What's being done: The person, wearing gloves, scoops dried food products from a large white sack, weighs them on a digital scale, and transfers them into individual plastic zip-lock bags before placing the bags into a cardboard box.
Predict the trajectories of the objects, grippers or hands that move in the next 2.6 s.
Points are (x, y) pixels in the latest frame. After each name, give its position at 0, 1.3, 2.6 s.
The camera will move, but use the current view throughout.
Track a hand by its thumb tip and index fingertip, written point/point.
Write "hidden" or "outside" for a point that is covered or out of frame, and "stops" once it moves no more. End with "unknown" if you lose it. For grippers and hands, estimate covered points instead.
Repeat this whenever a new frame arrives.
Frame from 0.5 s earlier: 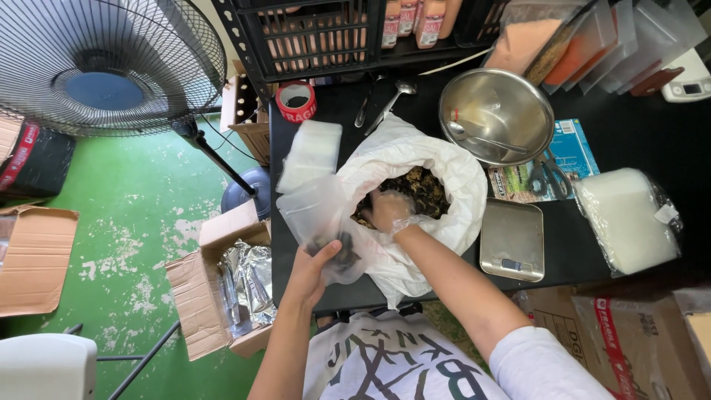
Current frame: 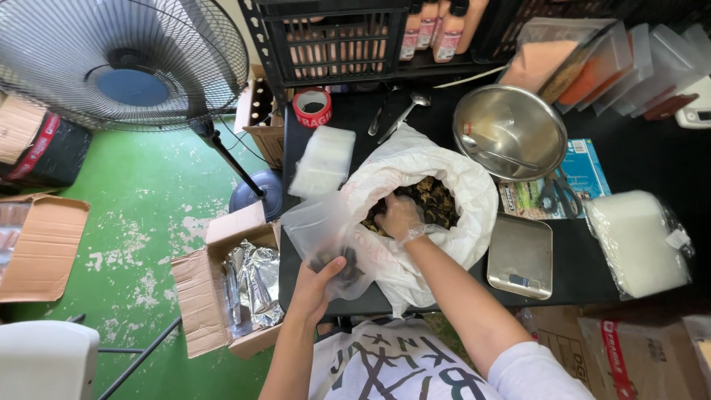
translucent zip-lock bag: (328, 244) (302, 279) (405, 219)
handful of dark dried food: hidden (409, 199) (436, 194)
left hand: (348, 255)/(338, 236) (321, 291)/(314, 270) (422, 249)/(405, 208)
right hand: (376, 217)/(384, 201) (401, 207)/(403, 185) (442, 196)/(416, 183)

